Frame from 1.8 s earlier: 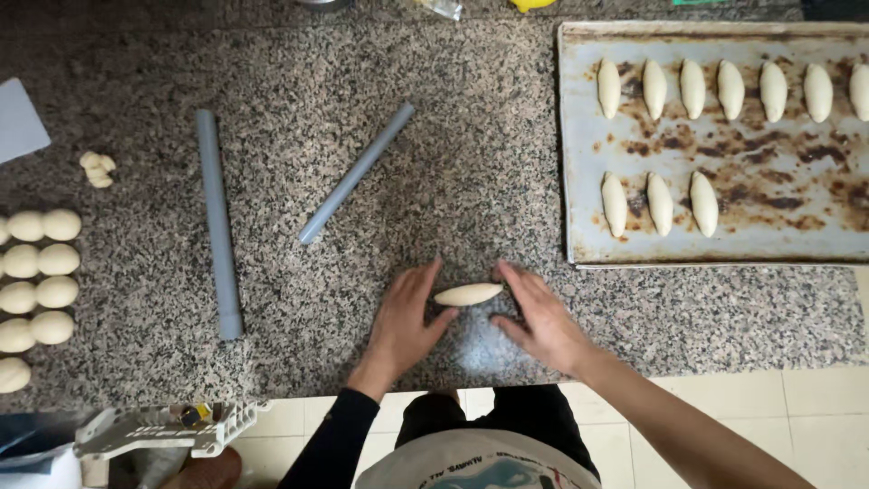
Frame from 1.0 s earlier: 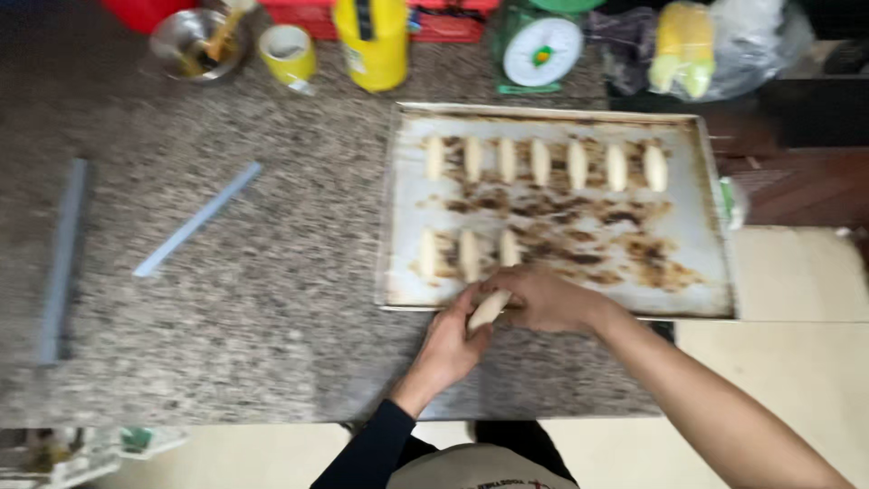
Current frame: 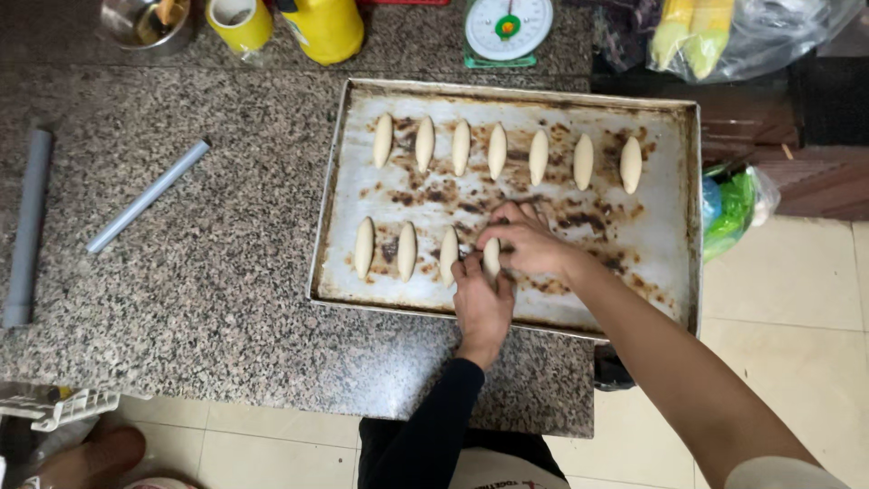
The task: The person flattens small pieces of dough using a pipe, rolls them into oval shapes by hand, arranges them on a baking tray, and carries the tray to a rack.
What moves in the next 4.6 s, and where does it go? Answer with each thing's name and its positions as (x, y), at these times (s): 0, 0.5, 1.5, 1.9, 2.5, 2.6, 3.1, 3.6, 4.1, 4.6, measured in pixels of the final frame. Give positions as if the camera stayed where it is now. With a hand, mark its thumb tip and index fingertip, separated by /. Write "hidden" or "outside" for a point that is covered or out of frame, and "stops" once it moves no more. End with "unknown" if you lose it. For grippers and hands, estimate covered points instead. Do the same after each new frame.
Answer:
pale dough piece: outside outside outside outside outside outside (64, 193) (131, 199) (148, 195) (128, 168)
left hand: (502, 275)/(480, 255) (401, 286)/(377, 255) outside outside outside outside outside/(64, 181) (70, 139)/(120, 182) (104, 135)/(147, 174) (123, 171)/(135, 153)
right hand: (503, 263)/(483, 250) (517, 245)/(495, 220) outside outside outside outside (42, 186)/(72, 176) (130, 199)/(143, 197) (144, 193)/(160, 193) (182, 176)/(200, 157)

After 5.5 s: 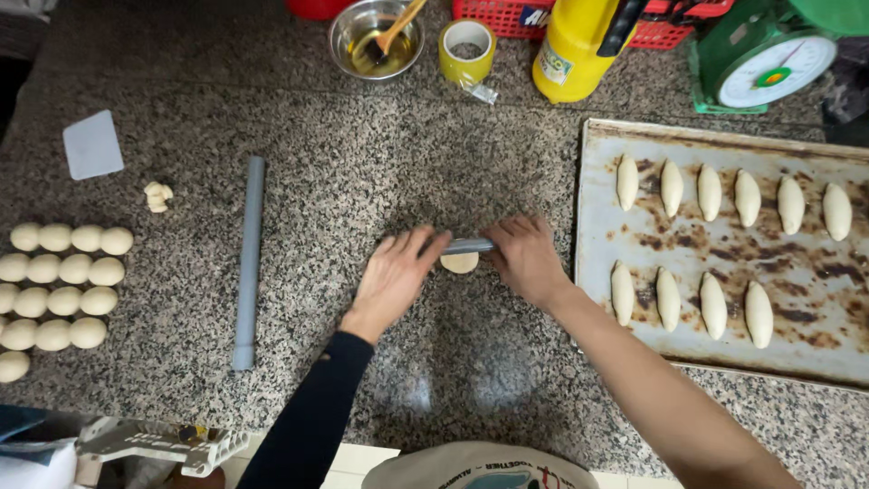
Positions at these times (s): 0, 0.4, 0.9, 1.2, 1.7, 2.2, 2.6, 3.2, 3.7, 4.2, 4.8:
pale dough piece: (460, 257) (454, 248) (453, 248) (458, 263) (459, 263) (458, 270) (460, 269) (456, 261) (457, 266) (457, 278) (463, 280)
thin gray plastic pipe: (451, 247) (448, 253) (449, 269) (456, 295) (451, 278) (394, 242) (326, 180) stops
left hand: (410, 262)/(439, 233) (433, 198)/(422, 174) (437, 256)/(423, 226) (424, 315)/(436, 281) (436, 255)/(422, 223) (371, 284)/(370, 258) (448, 281)/(451, 252) (453, 296)/(450, 265) (454, 299)/(452, 269) (451, 300)/(450, 272) (453, 306)/(451, 279)
right hand: (491, 258)/(484, 236) (478, 197)/(481, 178) (474, 250)/(485, 218) (491, 299)/(492, 268) (483, 248)/(490, 214) (484, 280)/(487, 246) (472, 279)/(464, 247) (469, 295)/(462, 261) (471, 298)/(463, 268) (472, 296)/(466, 266) (479, 303)/(473, 273)

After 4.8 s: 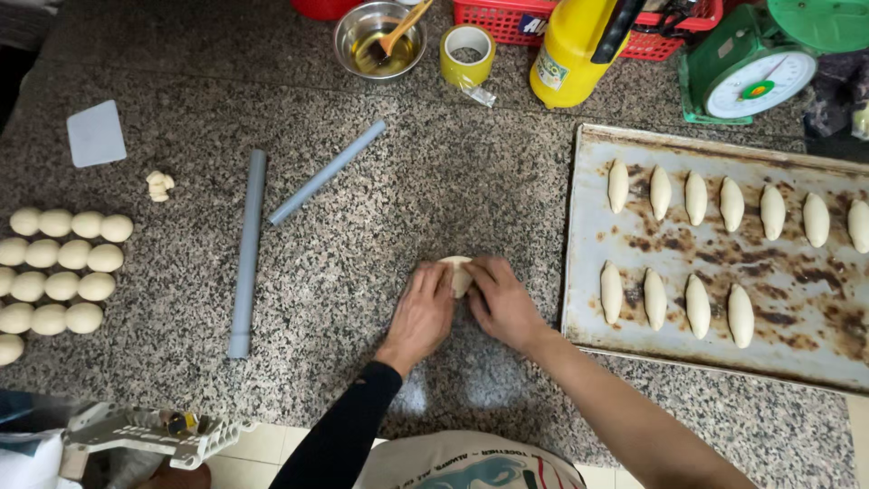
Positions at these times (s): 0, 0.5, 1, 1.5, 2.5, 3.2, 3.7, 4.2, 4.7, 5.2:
pale dough piece: (458, 273) (454, 272) (454, 277) (455, 291) hidden hidden hidden (466, 301) (467, 310) (476, 371)
left hand: (447, 299)/(446, 273) (449, 312)/(448, 282) (453, 318)/(449, 288) (451, 335)/(451, 304) (459, 357)/(447, 315) (463, 359)/(459, 321) (471, 371)/(470, 330) (481, 251)/(473, 219) (482, 263)/(469, 226) (462, 394)/(453, 332)
right hand: (473, 295)/(467, 266) (469, 309)/(458, 283) (466, 322)/(461, 287) (474, 337)/(463, 305) (450, 358)/(458, 322) (466, 361)/(462, 322) (462, 369)/(477, 330) (479, 253)/(489, 230) (479, 263)/(499, 237) (489, 402)/(511, 342)

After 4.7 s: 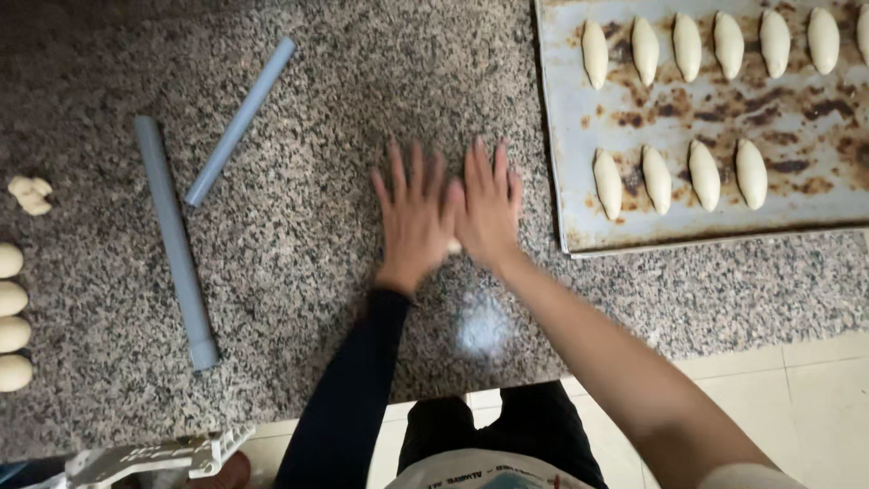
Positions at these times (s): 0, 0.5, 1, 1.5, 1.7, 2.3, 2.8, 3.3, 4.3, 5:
pale dough piece: (454, 246) (478, 311) (551, 297) (809, 231) (842, 206) (810, 177) (808, 165) stops
pale dough piece: (11, 372) (11, 372) (11, 372) (11, 372) (11, 372) (11, 372) (11, 372) (11, 372) outside (289, 226)
left hand: (458, 189)/(433, 148) (469, 339)/(444, 275) (549, 315)/(547, 284) (825, 257)/(805, 222) (868, 223)/(846, 202) (856, 188)/(818, 175) (814, 203)/(785, 179) (430, 308)/(386, 295) (5, 354)/outside (232, 222)/(264, 224)
right hand: (455, 189)/(471, 153) (499, 339)/(510, 271) (568, 310)/(559, 286) (832, 235)/(817, 213) (853, 200)/(849, 189) (818, 176)/(796, 171) (844, 141)/(831, 120) (590, 166)/(564, 136) (173, 292)/(159, 280) (297, 216)/(298, 202)

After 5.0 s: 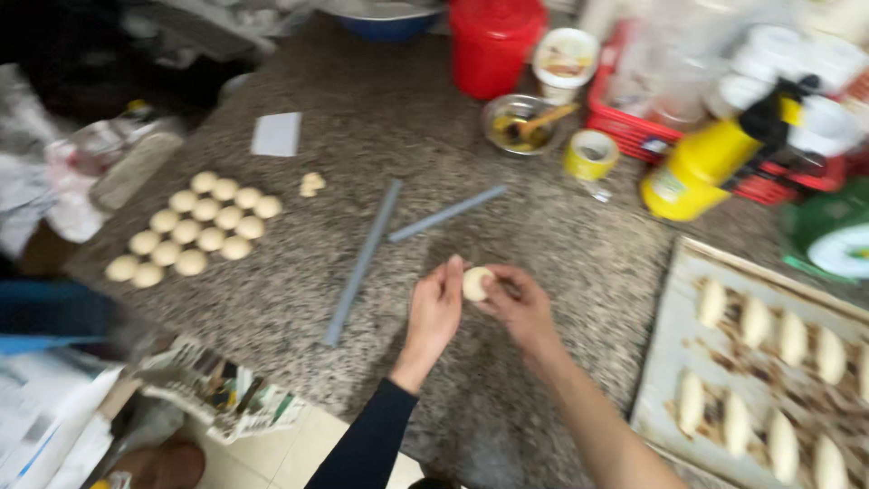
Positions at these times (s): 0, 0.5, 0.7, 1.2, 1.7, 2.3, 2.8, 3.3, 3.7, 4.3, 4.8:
pale dough piece: (477, 284) (528, 306) (522, 309) (542, 296) (557, 300) (547, 300) (544, 301) (544, 298) (547, 314) stops
thin gray plastic pipe: (448, 213) (448, 213) (448, 213) (448, 213) (448, 213) (530, 278) (525, 305) (529, 309) (527, 344) (528, 324) (505, 303)
left hand: (459, 262)/(462, 275) (515, 253)/(519, 293) (514, 257)/(516, 279) (546, 255)/(546, 263) (543, 315)/(556, 296) (505, 282)/(540, 268) (543, 256)/(538, 234) (529, 281)/(523, 252) (507, 353)/(522, 325) (527, 300)/(520, 270) (475, 318)/(481, 301)
right hand: (485, 281)/(481, 275) (525, 311)/(525, 305) (518, 313)/(519, 309) (548, 293)/(541, 288) (605, 284)/(591, 281) (588, 294)/(603, 254) (567, 270)/(569, 255) (562, 285)/(581, 263) (565, 355)/(577, 325) (566, 307)/(582, 284) (584, 336)/(591, 308)

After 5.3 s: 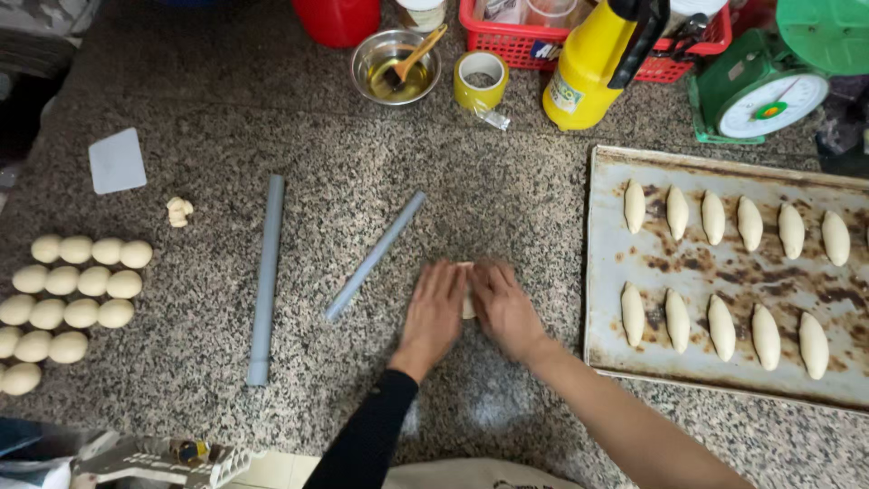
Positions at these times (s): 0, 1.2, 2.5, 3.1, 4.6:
left hand: (450, 299)/(459, 268) (457, 315)/(455, 288) (468, 337)/(463, 307) (467, 343)/(460, 313) (479, 346)/(467, 304)
right hand: (477, 295)/(470, 265) (479, 312)/(470, 285) (478, 339)/(472, 309) (479, 346)/(474, 313) (472, 347)/(471, 314)

